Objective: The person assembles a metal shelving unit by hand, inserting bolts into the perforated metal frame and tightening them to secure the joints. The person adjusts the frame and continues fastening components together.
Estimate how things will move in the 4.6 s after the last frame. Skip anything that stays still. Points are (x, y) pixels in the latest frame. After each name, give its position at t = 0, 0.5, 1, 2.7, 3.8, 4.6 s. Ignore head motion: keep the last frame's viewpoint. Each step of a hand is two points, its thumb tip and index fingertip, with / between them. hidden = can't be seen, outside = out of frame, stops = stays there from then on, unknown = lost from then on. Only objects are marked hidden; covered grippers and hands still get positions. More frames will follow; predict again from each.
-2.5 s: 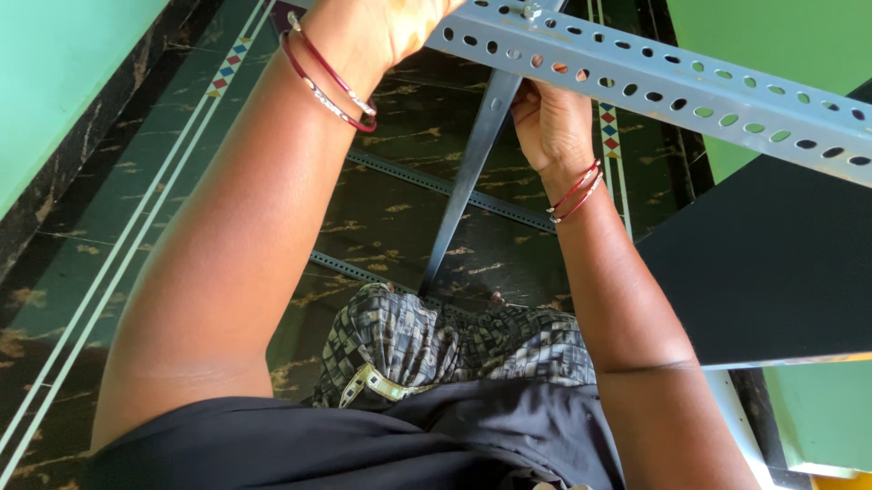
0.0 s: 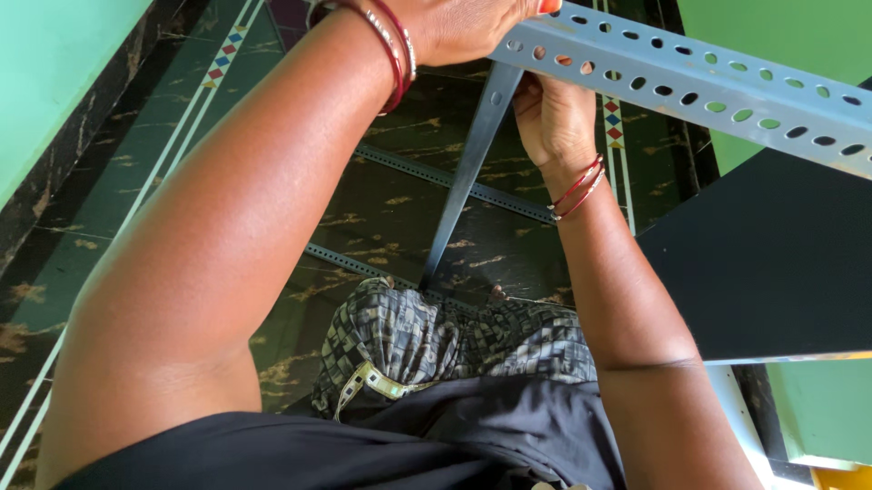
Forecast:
right hand: (533, 48)/(537, 42) (535, 46)/(538, 38) (527, 47)/(534, 39) (516, 36)/(521, 26) (532, 36)/(535, 29) (524, 41)/(529, 33)

